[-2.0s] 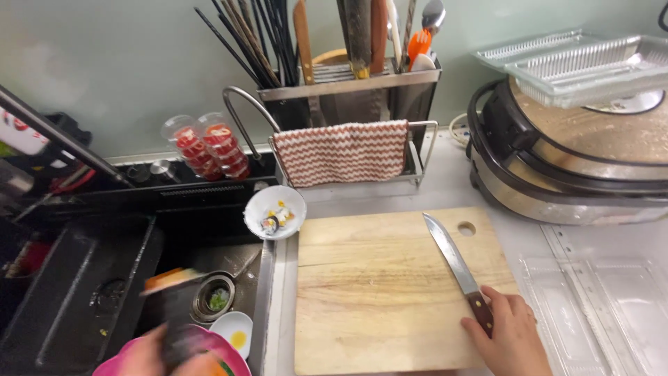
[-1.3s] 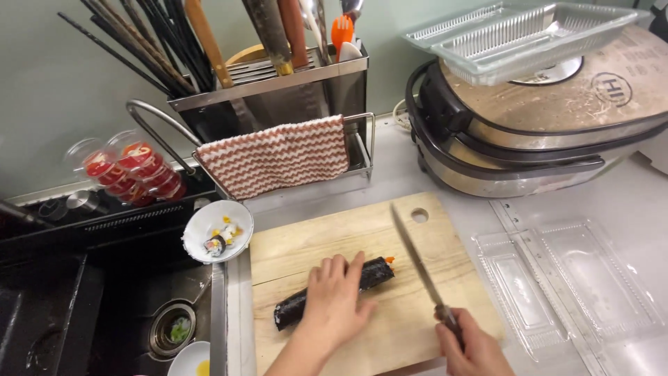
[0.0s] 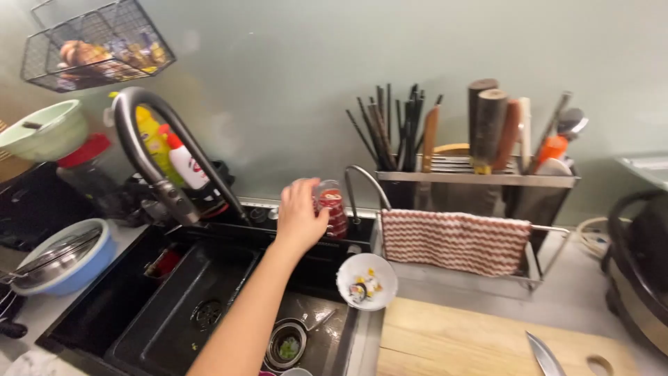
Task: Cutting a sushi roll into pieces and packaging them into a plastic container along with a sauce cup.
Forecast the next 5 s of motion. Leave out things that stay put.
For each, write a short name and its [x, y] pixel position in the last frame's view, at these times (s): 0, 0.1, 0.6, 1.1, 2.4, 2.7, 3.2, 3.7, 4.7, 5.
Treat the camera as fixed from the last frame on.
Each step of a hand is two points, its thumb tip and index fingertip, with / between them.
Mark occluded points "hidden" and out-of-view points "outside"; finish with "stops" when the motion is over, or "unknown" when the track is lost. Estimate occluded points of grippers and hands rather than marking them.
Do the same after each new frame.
wooden-handled knife: [549, 361] [549, 361] [549, 361] [549, 361] [549, 361] [549, 361] outside outside outside outside
small cup of red sauce: [329, 196] [329, 196] [322, 180] hidden outside outside outside stops
left hand: [324, 210]/[320, 184] [323, 203]/[320, 172] [340, 200]/[332, 165] unknown
right hand: [305, 349]/[317, 344] [286, 337]/[296, 333] [322, 261]/[307, 254] outside outside outside outside outside outside outside

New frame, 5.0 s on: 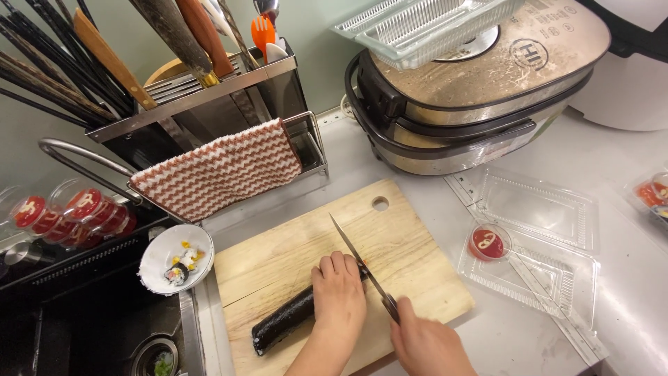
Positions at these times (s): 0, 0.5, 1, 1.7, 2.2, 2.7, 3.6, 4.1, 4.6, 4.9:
seaweed-wrapped sushi roll: [308, 306] [307, 307] [306, 310] [285, 293] [285, 299] [269, 307] [298, 313] stops
wooden-handled knife: [373, 280] [391, 305] [377, 291] [386, 300] [423, 281] [365, 322] [373, 298] stops
left hand: [353, 281]/[342, 262] [369, 288]/[336, 254] [356, 286]/[340, 267] [326, 266]/[307, 247] [284, 290]/[315, 293] [268, 324]/[261, 297] [350, 293]/[334, 273] [351, 292]/[334, 274] [349, 287]/[333, 270] [341, 289]/[332, 270]
right hand: [392, 327]/[406, 323] [417, 356]/[429, 344] [397, 340]/[411, 334] [407, 344]/[424, 340] [438, 324]/[441, 330] [390, 357]/[406, 348] [396, 345]/[411, 338] unknown

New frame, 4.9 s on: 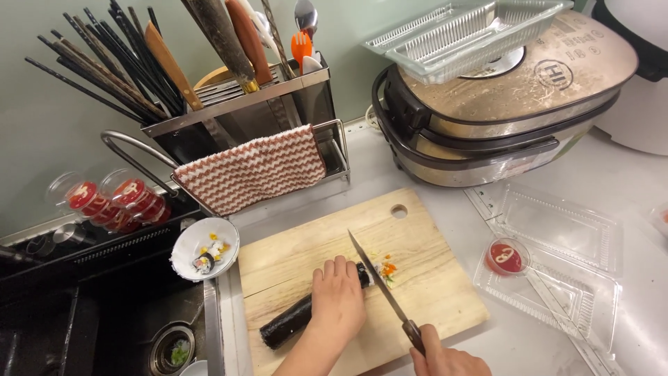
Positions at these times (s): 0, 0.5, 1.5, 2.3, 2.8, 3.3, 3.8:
wooden-handled knife: [390, 300] [428, 282] [367, 285] [248, 268] [247, 272] [364, 240] [439, 287]
bunch of rice and carrot trimmings: [386, 269] [386, 269] [321, 241] [206, 242] [210, 248] [214, 254] [214, 254]
left hand: [357, 288]/[348, 270] [374, 288]/[366, 251] [321, 247]/[309, 220] [210, 251]/[199, 232] [213, 235]/[204, 222] [189, 257]/[195, 228] [387, 307]/[382, 273]
right hand: [414, 351]/[428, 343] [451, 325]/[466, 326] [397, 329]/[401, 299] [272, 290]/[282, 296] [270, 293]/[281, 299] [386, 278]/[394, 287] [463, 324]/[470, 331]

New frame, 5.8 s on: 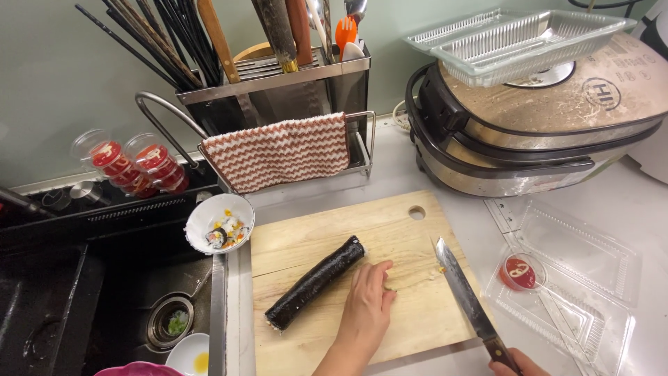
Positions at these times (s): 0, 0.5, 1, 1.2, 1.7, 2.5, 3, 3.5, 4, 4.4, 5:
wooden-handled knife: hidden hidden hidden [301, 270] [265, 258] [259, 252] [294, 251] [319, 253] [276, 250] [274, 246] [264, 249]
left hand: [389, 295]/[392, 267] [388, 296]/[386, 275] [346, 260]/[349, 248] [263, 229]/[266, 221] [214, 224]/[214, 225] [210, 214]/[202, 222] [210, 203]/[200, 208] [229, 230]/[224, 238] [230, 250]/[232, 247] [243, 246]/[237, 240] [231, 228]/[230, 231]

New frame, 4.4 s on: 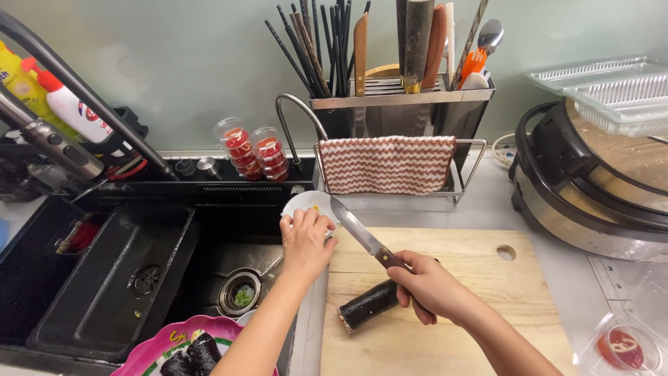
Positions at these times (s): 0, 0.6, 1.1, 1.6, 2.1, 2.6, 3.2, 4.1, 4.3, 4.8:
seaweed-wrapped sushi roll: [389, 295] [389, 295] [389, 295] [389, 295] [389, 295] [389, 295] [389, 295] [423, 300] [419, 299] [417, 295]
wooden-handled knife: [371, 243] [361, 244] [369, 242] [371, 237] [396, 247] [499, 291] [508, 310] [512, 335] [490, 335] [483, 334]
left hand: [333, 238]/[329, 231] [325, 220]/[322, 222] [326, 217]/[326, 220] [315, 219]/[318, 226] [301, 253]/[311, 235] [312, 240]/[307, 246] [336, 265]/[333, 254] [458, 312]/[457, 268] [454, 310]/[455, 269] [458, 305]/[450, 275]
right hand: [393, 273]/[385, 273] [381, 272]/[372, 271] [390, 271]/[382, 271] [389, 268]/[378, 262] [417, 284]/[404, 274] [514, 338]/[499, 325] [524, 363]/[508, 346] outside/[521, 370] outside/[508, 375] outside

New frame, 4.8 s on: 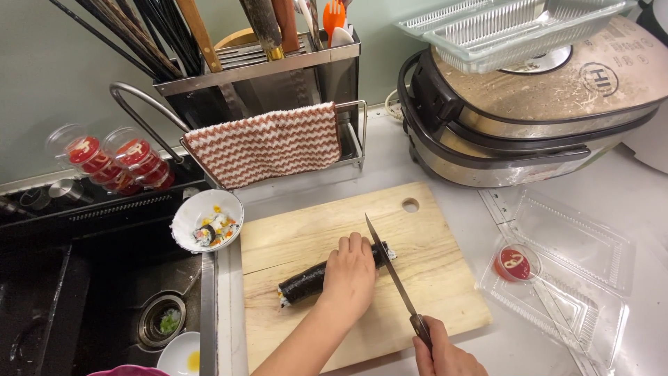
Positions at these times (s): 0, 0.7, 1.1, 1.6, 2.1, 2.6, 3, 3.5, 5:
wooden-handled knife: [402, 290] [378, 250] [376, 248] [375, 247] [408, 294] [430, 279] [407, 283] [400, 289] [401, 298]
left hand: [375, 271]/[363, 244] [364, 264]/[361, 251] [368, 263]/[362, 251] [370, 264]/[363, 247] [387, 276]/[339, 214] [287, 246]/[305, 219] [350, 258]/[339, 233] [369, 269]/[358, 244] [370, 271]/[355, 257]
right hand: [417, 341]/[424, 324] [396, 298]/[404, 293] [396, 294]/[403, 291] [393, 298]/[406, 294] [428, 343]/[443, 338] [443, 326]/[453, 327] [420, 328]/[433, 326] [416, 339]/[429, 335] [419, 343]/[433, 334]

